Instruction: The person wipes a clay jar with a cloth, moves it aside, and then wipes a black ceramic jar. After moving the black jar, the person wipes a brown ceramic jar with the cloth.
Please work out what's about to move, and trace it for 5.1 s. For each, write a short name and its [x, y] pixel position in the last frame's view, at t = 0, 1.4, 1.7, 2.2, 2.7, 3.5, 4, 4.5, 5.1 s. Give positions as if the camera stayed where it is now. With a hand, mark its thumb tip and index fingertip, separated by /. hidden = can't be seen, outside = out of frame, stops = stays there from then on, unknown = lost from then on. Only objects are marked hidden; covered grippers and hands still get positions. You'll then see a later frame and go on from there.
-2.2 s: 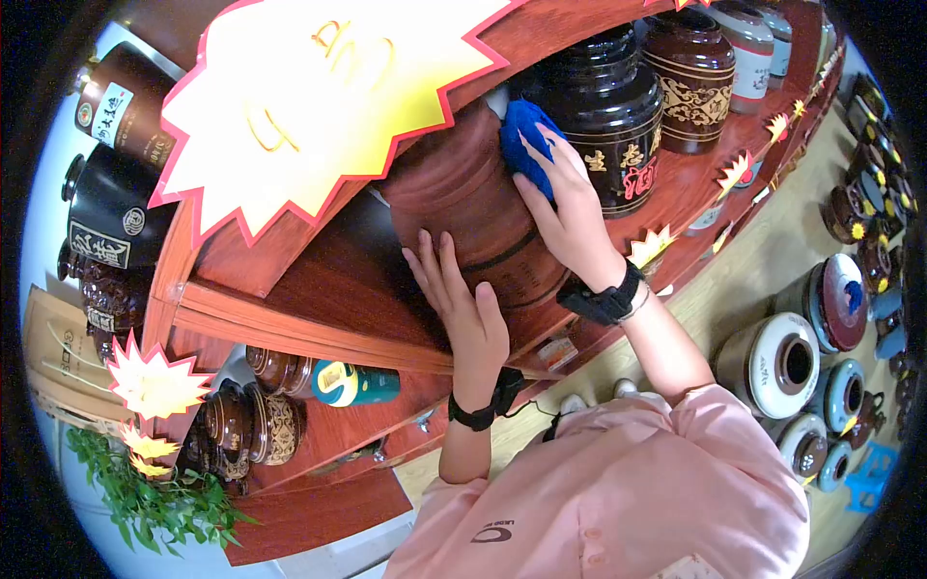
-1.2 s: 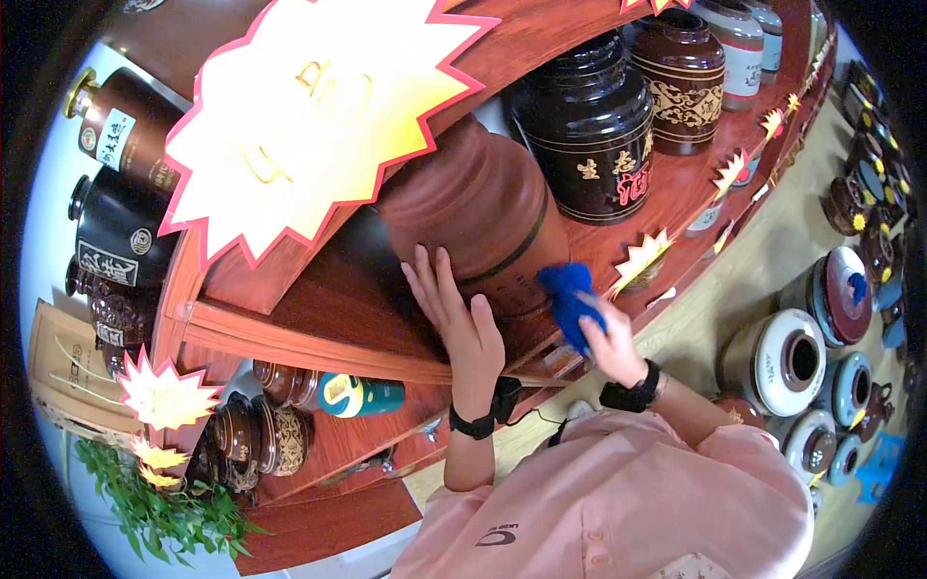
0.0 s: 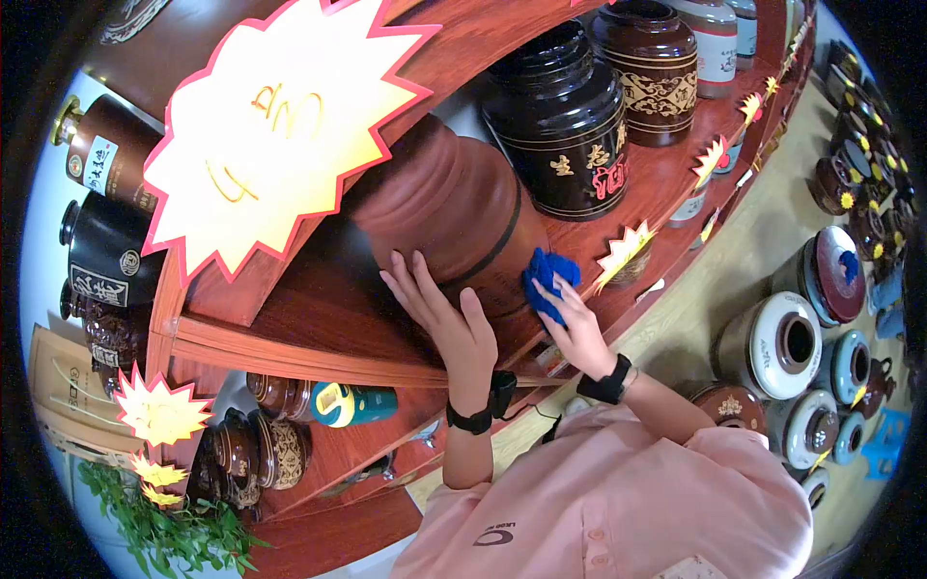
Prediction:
blue cloth: [549, 281] [649, 160] stops
right hand: [542, 313]/[535, 283] [536, 192]/[515, 200] [527, 176]/[503, 187] [549, 204]/[523, 195] [554, 213]/[537, 205] [553, 220]/[540, 208] [539, 199]/[519, 194] [548, 196]/[525, 192] [642, 173]/[644, 139]

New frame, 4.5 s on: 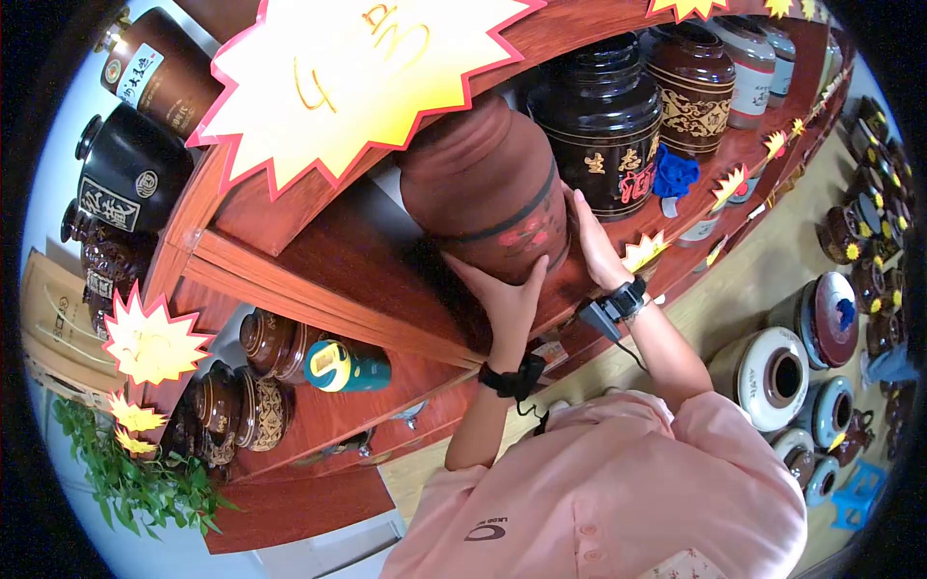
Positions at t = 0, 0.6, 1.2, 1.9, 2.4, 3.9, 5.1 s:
blue cloth: [675, 174] [669, 172] [696, 178] [448, 208] [472, 229] [501, 291] [512, 306]
left hand: [544, 259]/[444, 247] [483, 273]/[432, 249] [472, 300]/[452, 260] [490, 339]/[498, 319] [488, 355]/[503, 343] [492, 374]/[508, 365] [518, 373]/[534, 370]
right hand: [577, 190]/[554, 184] [665, 186]/[672, 155] [712, 186]/[715, 171] [448, 245]/[422, 230] [471, 277]/[457, 264] [502, 319]/[487, 306] [531, 325]/[509, 313]

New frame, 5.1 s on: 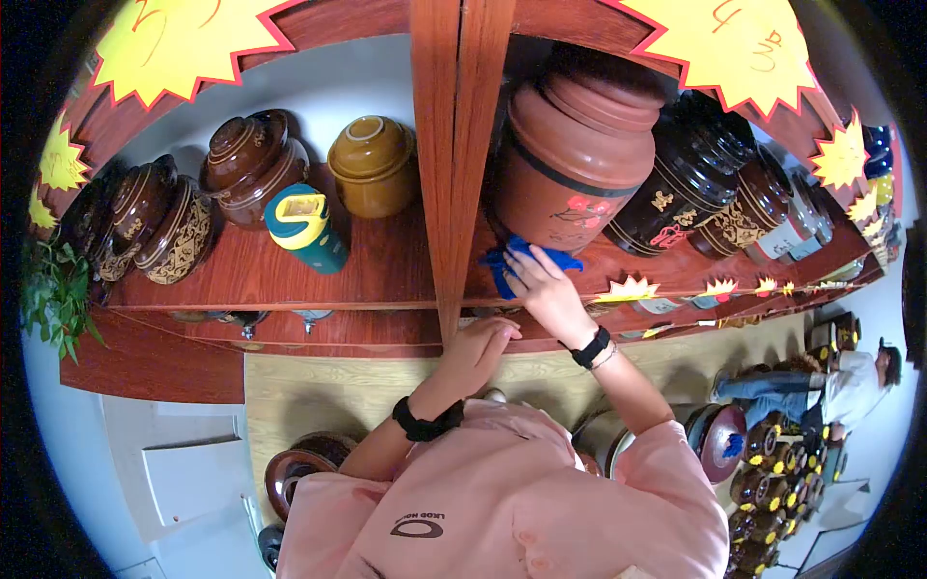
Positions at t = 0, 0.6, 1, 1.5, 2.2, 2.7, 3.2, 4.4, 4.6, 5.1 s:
blue cloth: [521, 265] [584, 168] [526, 272] [648, 223] [559, 274] [640, 188] [555, 280] [579, 263] [612, 260] [644, 153]
left hand: [506, 330]/[514, 336] [518, 325]/[523, 332] [524, 328]/[527, 332] [518, 323]/[520, 330] [538, 301]/[545, 300] [565, 183]/[610, 133] [552, 196]/[608, 147] [563, 193]/[615, 150] stops
right hand: [525, 293]/[510, 270] [599, 203]/[584, 160] [532, 296]/[519, 269] [660, 253]/[667, 205] [557, 305]/[548, 282] [628, 216]/[636, 171] [549, 308]/[544, 284] [569, 283]/[585, 254] [609, 277]/[621, 252] [627, 178]/[659, 143]

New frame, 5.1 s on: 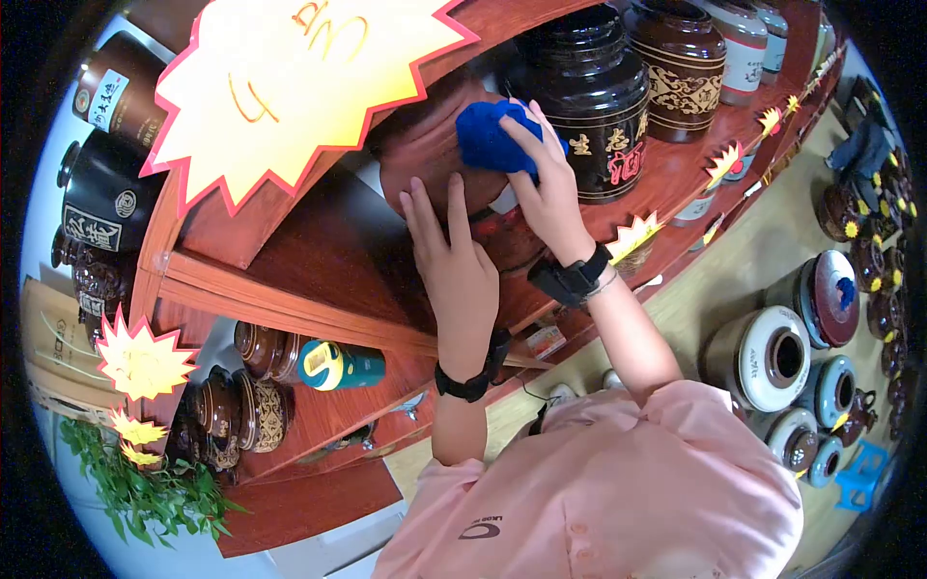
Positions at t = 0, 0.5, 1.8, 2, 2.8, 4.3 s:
blue cloth: [500, 138] [555, 184] [557, 224] [557, 224] [557, 228] [675, 42]
left hand: [461, 239]/[454, 175] [462, 238]/[455, 172] [510, 221]/[431, 181] [508, 221]/[433, 180] [507, 221]/[437, 175] [615, 98]/[542, 58]
right hand: [509, 170]/[501, 118] [555, 208]/[563, 178] [552, 250]/[564, 221] [553, 253]/[564, 222] [556, 256]/[563, 221] [685, 56]/[677, 28]

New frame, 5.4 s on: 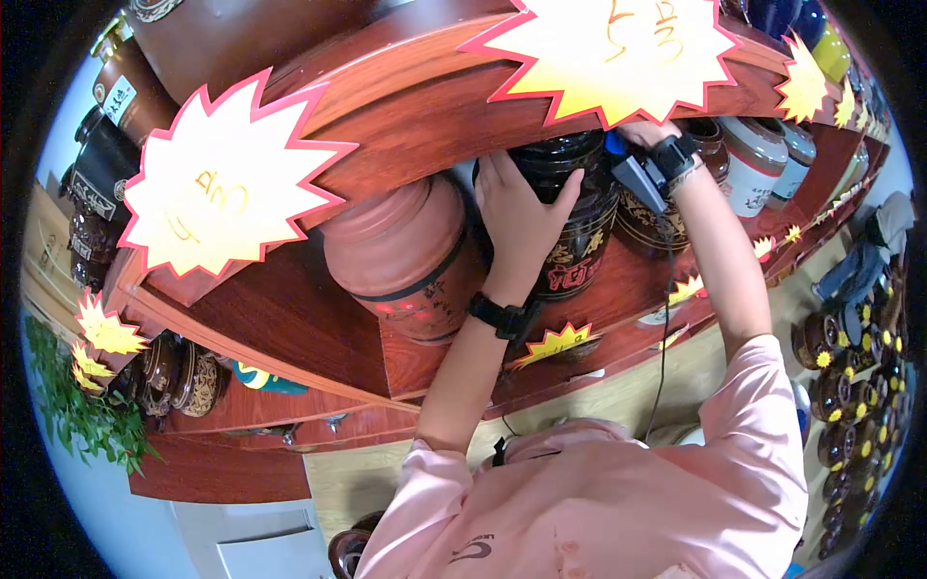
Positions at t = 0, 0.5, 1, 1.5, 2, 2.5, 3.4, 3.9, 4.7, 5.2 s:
blue cloth: [616, 142] [612, 137] [557, 222] [561, 264] [553, 319] [572, 177] [602, 282] [604, 283] [612, 263] [614, 177]
left hand: [577, 176]/[487, 134] [576, 215]/[492, 157] [547, 244]/[502, 187] [504, 254]/[503, 186] [503, 245]/[502, 187] [513, 247]/[502, 186] stops
right hand: [588, 82]/[577, 83] [600, 135]/[597, 108] [531, 257]/[525, 223] [548, 292]/[533, 270] [566, 345]/[550, 320] [570, 209]/[576, 171] [597, 288]/[599, 272] [602, 288]/[605, 270] [606, 263]/[598, 254] [600, 196]/[611, 164]

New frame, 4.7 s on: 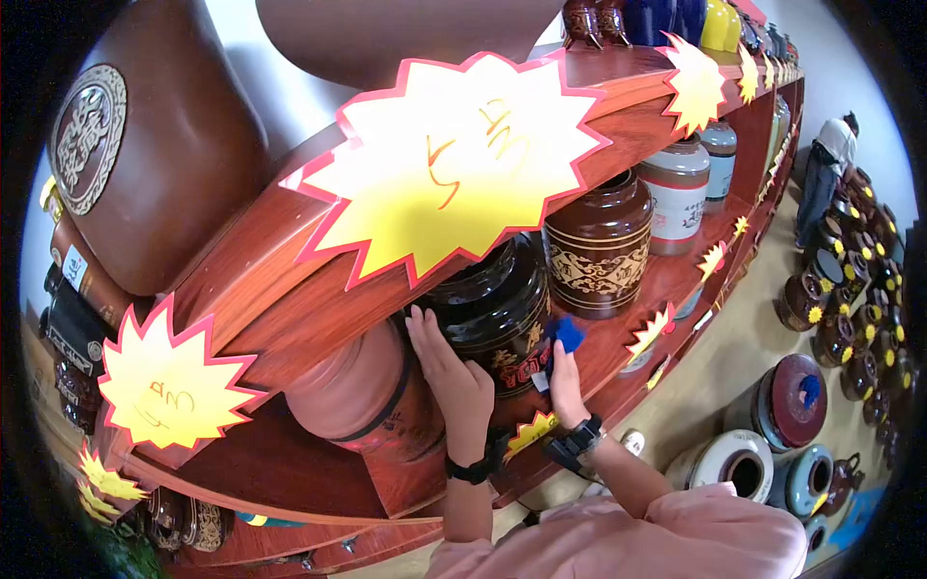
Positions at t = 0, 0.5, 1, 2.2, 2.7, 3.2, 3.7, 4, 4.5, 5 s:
blue cloth: [565, 339] [531, 269] [562, 319] [527, 310] [556, 359] [565, 345] [568, 338] [560, 338] stops
left hand: [461, 362]/[427, 309] [461, 363]/[426, 310] [462, 363]/[428, 310] [462, 360]/[429, 310] [462, 364]/[431, 309] [472, 369]/[430, 329] [495, 404]/[451, 378] [503, 394]/[449, 369] [528, 397]/[447, 368] [533, 395]/[448, 367]
right hand: [557, 343]/[549, 335] [521, 293]/[523, 258] [557, 325]/[546, 325] [502, 356]/[512, 344] [563, 378]/[556, 361] [569, 333]/[553, 333] [562, 307]/[544, 317] [548, 282]/[531, 298] [539, 287]/[524, 302] [543, 285]/[539, 309]

